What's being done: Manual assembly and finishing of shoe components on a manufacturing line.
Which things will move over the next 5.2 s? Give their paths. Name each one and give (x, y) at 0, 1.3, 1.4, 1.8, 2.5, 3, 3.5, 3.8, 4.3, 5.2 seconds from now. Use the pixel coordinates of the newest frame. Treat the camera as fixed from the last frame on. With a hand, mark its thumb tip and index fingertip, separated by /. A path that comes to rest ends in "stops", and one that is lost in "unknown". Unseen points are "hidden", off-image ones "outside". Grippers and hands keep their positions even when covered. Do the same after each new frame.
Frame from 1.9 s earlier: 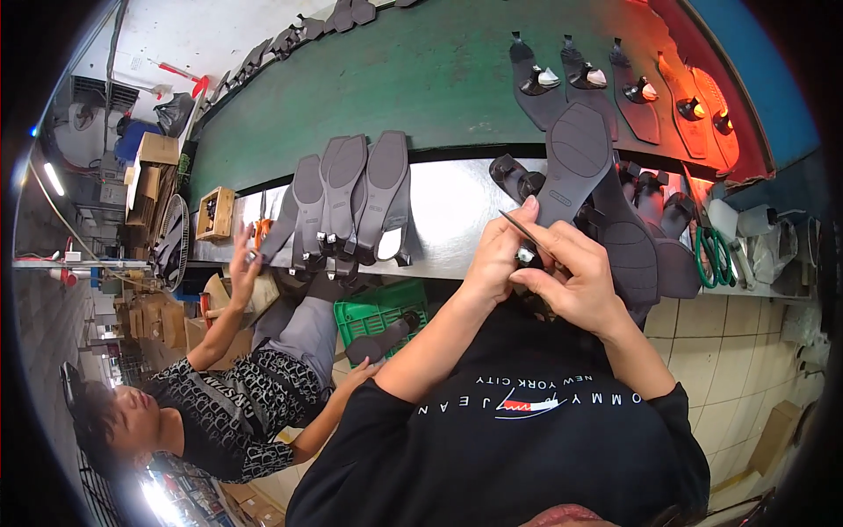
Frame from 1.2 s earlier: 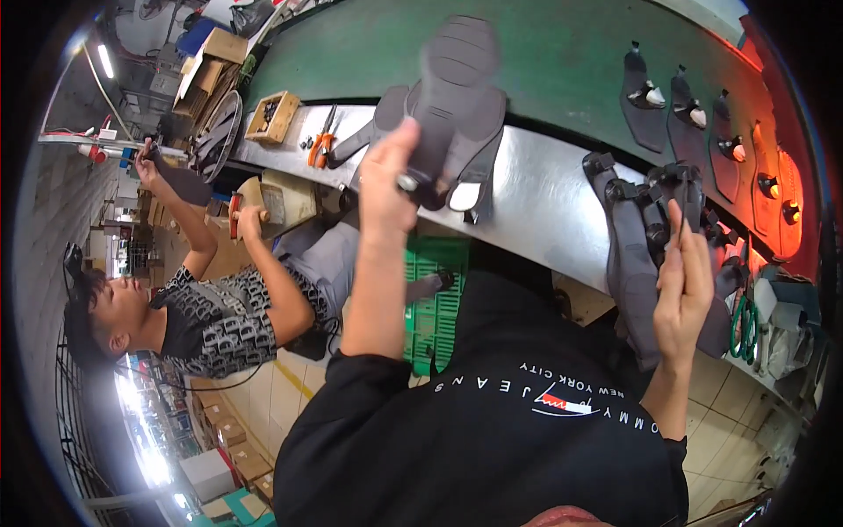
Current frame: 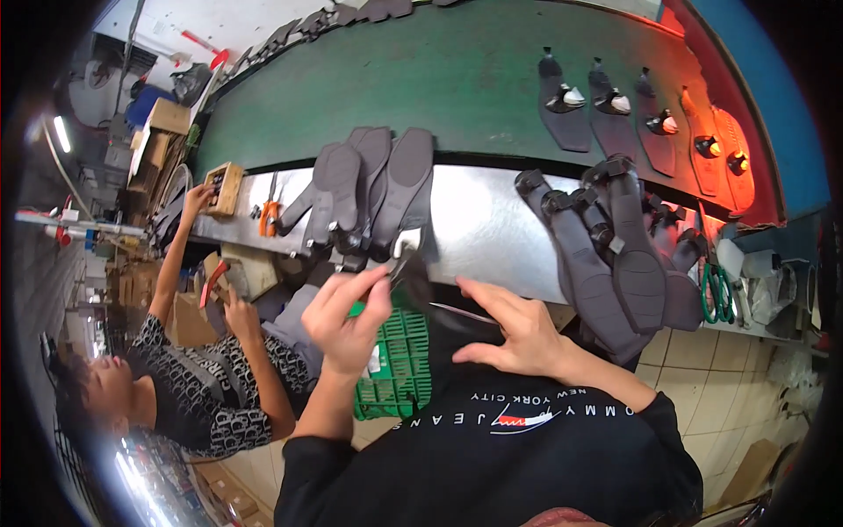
wooden-handled metal tool: (481, 318) (533, 312) (531, 315) (541, 310) (607, 264) (653, 243) (604, 256) (612, 257) (566, 271) (552, 273)
dark sole with heel attached: (437, 303) (516, 339) (517, 340) (523, 346) (480, 307) (321, 194) stops
dark sole with heel attached: (585, 270) (585, 270) (585, 270) (585, 270) (585, 270) (585, 270) (575, 263) (553, 267) (515, 330) (542, 353)
left hand: (383, 283)/(382, 270) (476, 246)/(539, 290) (472, 250)/(531, 300) (481, 259)/(542, 309) (451, 267)/(454, 256) (309, 231)/(296, 233) (553, 216)/(546, 195) (505, 200)/(498, 176) (493, 214)/(540, 230) (514, 240)/(556, 270)
right hand: (466, 341)/(467, 285) (545, 327)/(537, 270) (542, 330)/(534, 277) (551, 322)/(537, 286) (603, 279)/(590, 248) (658, 253)/(652, 219) (610, 271)/(595, 251) (616, 263)/(598, 242) (579, 282)/(573, 234) (560, 287)/(547, 253)

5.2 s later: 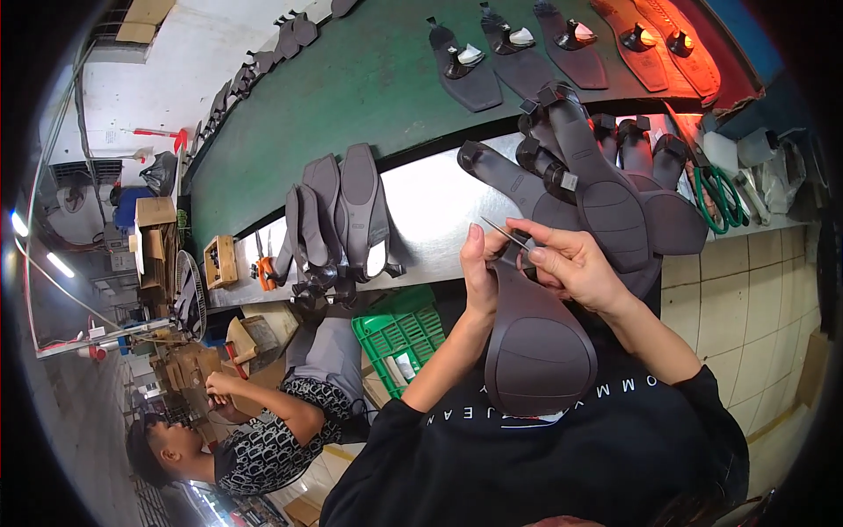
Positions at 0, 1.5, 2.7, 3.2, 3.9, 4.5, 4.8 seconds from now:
wooden-handled metal tool: (520, 242) (534, 247) (568, 171) (521, 200) (491, 267) (493, 291) (497, 277)
dark sole with heel attached: (533, 329) (528, 333) (277, 254) (281, 244) stops
dark sole with heel attached: hidden hidden (400, 384) (410, 386) (444, 338) (477, 334) (479, 334)
left hand: (464, 224)/(530, 235) (481, 231)/(525, 255) (294, 267)/(280, 268) (445, 357)/(430, 329) (445, 282)/(462, 284) (461, 284)/(491, 295) (472, 292)/(496, 301)
right hand: (533, 254)/(510, 223) (544, 253)/(519, 231) (579, 176)/(554, 157) (541, 210)/(517, 187) (508, 277)/(480, 246) (506, 301)/(482, 271) (511, 291)/(486, 272)

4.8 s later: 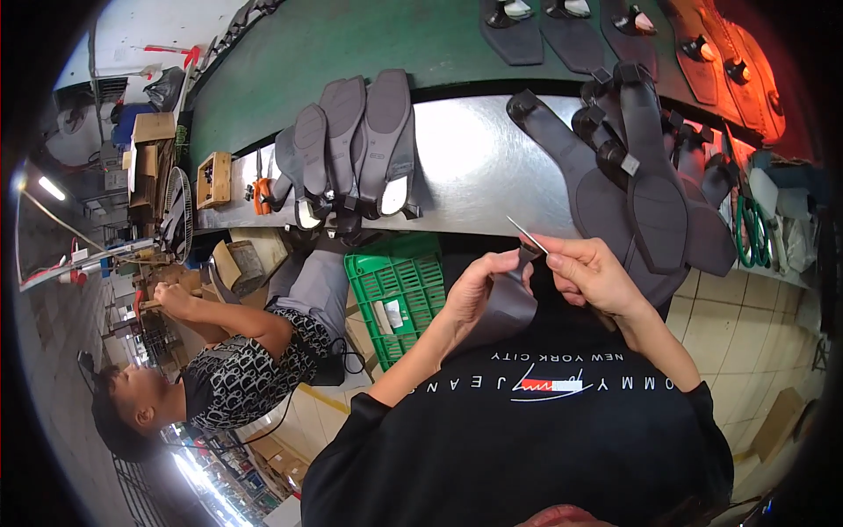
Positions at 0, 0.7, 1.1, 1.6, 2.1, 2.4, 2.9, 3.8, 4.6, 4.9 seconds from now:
wooden-handled metal tool: (537, 245) (684, 177) (687, 175) (622, 143) (638, 161) (648, 173) stops
dark sole with heel attached: (506, 300) (298, 161) (303, 151) stops
flat dark outsole: (510, 26) (510, 26) (510, 26) (510, 26) (596, 197) (666, 222) (608, 234) (598, 240) (590, 262) (589, 277)
black heel with white top: (510, 12) (510, 12) (510, 12) (489, 1) (595, 169) (564, 206) (556, 219) (559, 224) (560, 243) (565, 259)
left hand: (508, 254)/(529, 269) (294, 202)/(282, 206) (474, 19)/(431, 2) (488, 7)/outside (570, 174)/(570, 147) (552, 209)/(555, 178) (545, 230)/(549, 195) (551, 240)/(555, 207) (546, 260)/(561, 222) (534, 271)/(565, 245)
right hand: (549, 264)/(525, 237) (688, 186)/(672, 155) (691, 155)/(686, 130) (636, 157)/(635, 140) (664, 168)/(646, 135) (667, 210)/(689, 180) (610, 265)/(615, 207) (604, 270)/(607, 223) (605, 281)/(602, 238) (603, 290)/(603, 250)

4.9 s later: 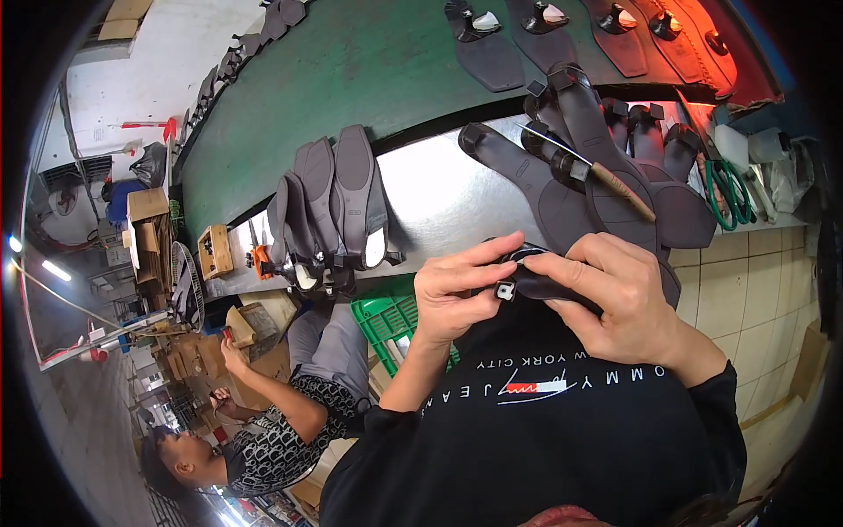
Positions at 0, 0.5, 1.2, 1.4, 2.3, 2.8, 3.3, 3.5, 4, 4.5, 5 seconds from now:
flat dark outsole: (551, 287) (552, 281) (541, 249) (543, 250) (544, 255) (541, 274) (537, 282) (536, 286) (530, 285) (456, 171) (481, 176)
black heel with white top: (516, 278) (521, 274) (521, 245) (520, 246) (513, 243) (511, 274) (517, 289) (515, 293) (504, 284) (420, 267) (455, 275)
left hand: (495, 293)/(512, 265) (503, 283)/(519, 248) (504, 263)/(516, 217) (508, 262)/(517, 217) (506, 253)/(518, 216) (501, 251)/(520, 233) (517, 265)/(533, 257) (524, 269)/(532, 261) (519, 275)/(516, 268) (409, 252)/(419, 234) (435, 237)/(454, 226)
right hand: (560, 299)/(545, 263) (559, 288)/(542, 249) (552, 265)/(544, 257) (550, 272)/(542, 263) (549, 284)/(550, 268) (551, 280)/(557, 258) (549, 279)/(564, 274) (548, 284)/(564, 274) (544, 282)/(550, 277) (600, 147)/(592, 133) (610, 174)/(584, 141)

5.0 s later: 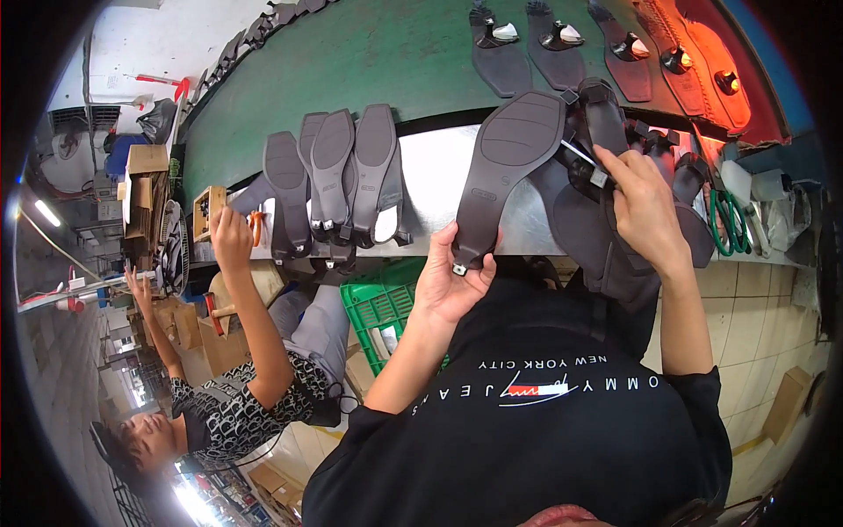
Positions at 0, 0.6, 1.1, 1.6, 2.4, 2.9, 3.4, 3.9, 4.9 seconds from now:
wooden-handled metal tool: (601, 169) (534, 259) (538, 266) (562, 238) (517, 258) (517, 245) (505, 289) (569, 224) (624, 138)
flat dark outsole: (501, 171) (559, 159) (576, 188) (578, 204) (550, 153) (498, 127) (500, 133) (534, 139) (530, 145)
black heel with white top: (465, 261) (504, 259) (495, 239) (492, 239) (487, 226) (502, 242) (500, 229) (540, 223) (522, 213)
left hand: (449, 222)/(468, 215) (489, 202)/(513, 212) (458, 191)/(502, 208) (443, 183)/(497, 214) (436, 167)/(488, 192) (450, 177)/(504, 196) (452, 163)/(505, 183) (527, 188)/(544, 195) (515, 170)/(533, 163)
right hand: (624, 187)/(605, 153) (550, 267)/(539, 218) (549, 272)/(540, 221) (564, 246)/(535, 249) (529, 272)/(529, 267) (532, 258)/(540, 261) (530, 287)/(536, 285) (534, 246)/(543, 194) (631, 152)/(621, 130)

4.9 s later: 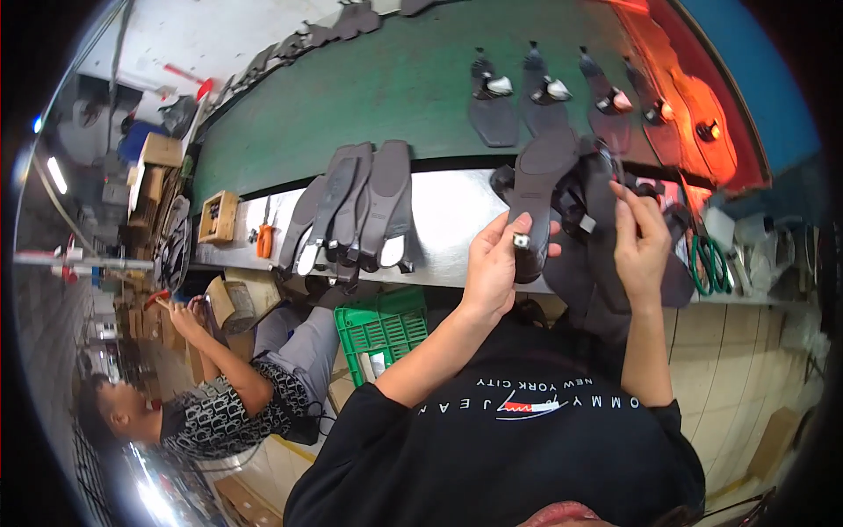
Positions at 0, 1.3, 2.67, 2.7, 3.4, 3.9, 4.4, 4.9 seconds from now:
wooden-handled metal tool: (620, 191) (626, 199) (600, 221) stops
flat dark outsole: (491, 105) (491, 105) (635, 278) (625, 281) (561, 288) (561, 289) (557, 292) (548, 308)
black heel with white top: (493, 87) (497, 97) (537, 254) (535, 256) (526, 257) (527, 257) (528, 258) (540, 273)
left hand: (523, 212)/(538, 208) (494, 100)/(477, 95) (526, 267)/(532, 241) (522, 266)/(527, 239) (514, 271)/(521, 240) (519, 274)/(526, 239) (516, 282)/(523, 246) (499, 302)/(522, 271)
right hand: (625, 204)/(618, 184) (636, 227)/(635, 201) (621, 280)/(632, 250) (607, 288)/(629, 258) (573, 311)/(576, 266) (570, 311)/(575, 267) (573, 311)/(572, 266) (567, 315)/(562, 274)

